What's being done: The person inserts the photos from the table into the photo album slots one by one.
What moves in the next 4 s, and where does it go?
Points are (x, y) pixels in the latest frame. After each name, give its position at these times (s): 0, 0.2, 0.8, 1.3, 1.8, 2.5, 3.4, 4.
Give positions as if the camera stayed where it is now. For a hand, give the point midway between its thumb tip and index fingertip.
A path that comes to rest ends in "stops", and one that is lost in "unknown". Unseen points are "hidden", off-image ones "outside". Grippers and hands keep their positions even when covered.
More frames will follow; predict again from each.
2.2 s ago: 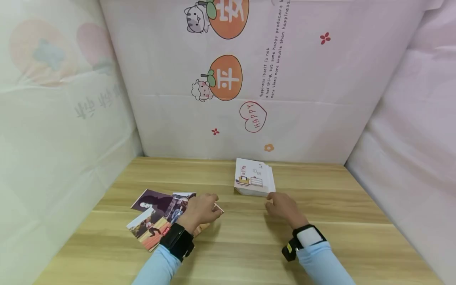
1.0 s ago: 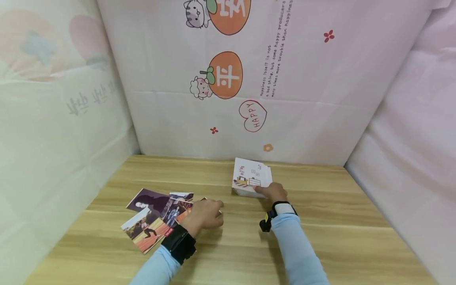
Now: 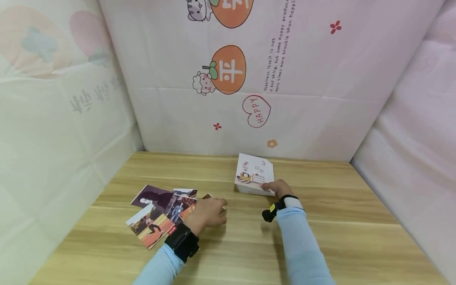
white photo album: (255, 174) (255, 173) (253, 174) (253, 173) (252, 172) (262, 189) (267, 209) (268, 212)
left hand: (228, 213) (224, 214) (224, 213) (221, 215) (220, 216) (217, 228) (219, 235) (222, 239)
right hand: (272, 187) (273, 186) (274, 185) (271, 183) (269, 180) (281, 201) (290, 224) (291, 231)

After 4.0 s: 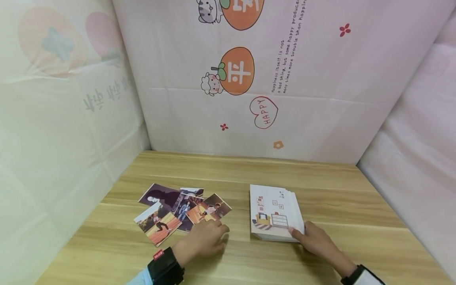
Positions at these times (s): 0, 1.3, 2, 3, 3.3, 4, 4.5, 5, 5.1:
left hand: (230, 238) (238, 238) (267, 230) (278, 231) (285, 223) (287, 218) (267, 201) (242, 193) (235, 193)
right hand: (298, 232) (304, 238) (304, 240) unknown

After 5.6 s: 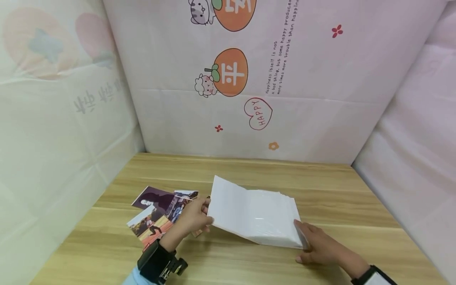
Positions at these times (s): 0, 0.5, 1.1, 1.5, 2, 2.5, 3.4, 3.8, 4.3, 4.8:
photo of a running child in a white shirt: (202, 219) (202, 219) (202, 219) (202, 219) (202, 219) (197, 215) (188, 214) (186, 212) (195, 197) (224, 193)
left hand: (216, 211) (218, 228) (216, 237) (215, 230) (198, 219) (193, 221) (181, 207) (176, 206) (183, 196) (215, 198)

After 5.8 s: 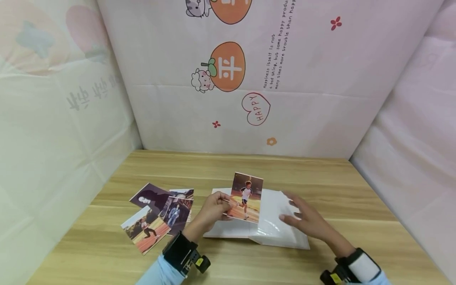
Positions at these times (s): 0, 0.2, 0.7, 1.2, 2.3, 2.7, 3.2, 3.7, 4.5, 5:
photo of a running child in a white shirt: (245, 197) (250, 202) (255, 207) (265, 199) (283, 178) (277, 171) (273, 173) (271, 176) stops
left hand: (236, 203) (239, 206) (245, 211) (253, 215) (261, 258) stops
right hand: (286, 205) (280, 194) (274, 197) (285, 190) (304, 174) (296, 168) (291, 168) (289, 170) stops

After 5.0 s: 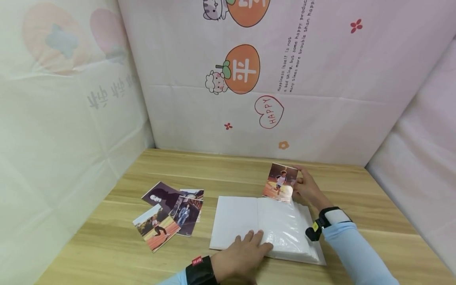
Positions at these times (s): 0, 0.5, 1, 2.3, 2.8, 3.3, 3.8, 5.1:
photo of a running child in a white shirt: (280, 183) (279, 185) (277, 191) (276, 204) (275, 209) (274, 214) (274, 219) (272, 219)
right hand: (298, 176) (296, 177) (293, 181) (289, 190) (286, 193) (285, 197) (284, 199) (301, 222)

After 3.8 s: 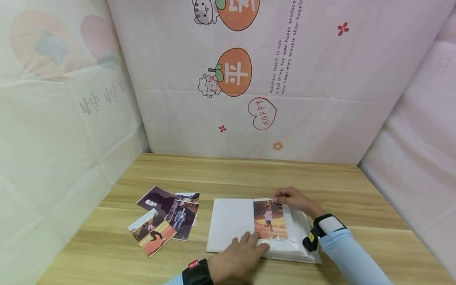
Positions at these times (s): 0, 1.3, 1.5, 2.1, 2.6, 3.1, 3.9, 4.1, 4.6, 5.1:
photo of a running child in a white shirt: (270, 219) (267, 219) (267, 219) (267, 219) (268, 219) (268, 218) (260, 205) (257, 204) hidden hidden
left hand: (267, 269) (264, 268) (267, 268) (271, 266) (268, 249) (270, 246) (268, 223) (263, 221) (234, 219) (225, 233)
right hand: (278, 199) (296, 221) (300, 229) (302, 235) stops

